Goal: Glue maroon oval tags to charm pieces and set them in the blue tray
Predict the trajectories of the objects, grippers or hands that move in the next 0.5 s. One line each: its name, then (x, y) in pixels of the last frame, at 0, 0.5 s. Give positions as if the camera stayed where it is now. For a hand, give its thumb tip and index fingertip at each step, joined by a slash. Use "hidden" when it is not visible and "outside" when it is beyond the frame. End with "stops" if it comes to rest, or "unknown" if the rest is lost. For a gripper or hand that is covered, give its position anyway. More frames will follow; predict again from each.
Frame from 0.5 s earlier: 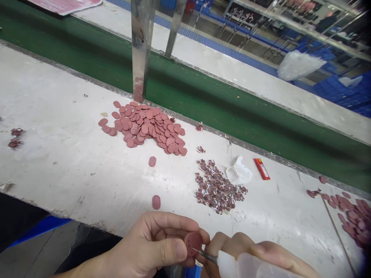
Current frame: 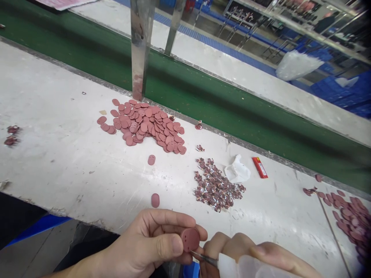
maroon oval tag: (190, 239) (180, 227)
left hand: (186, 240)/(191, 221) (176, 226)/(183, 212)

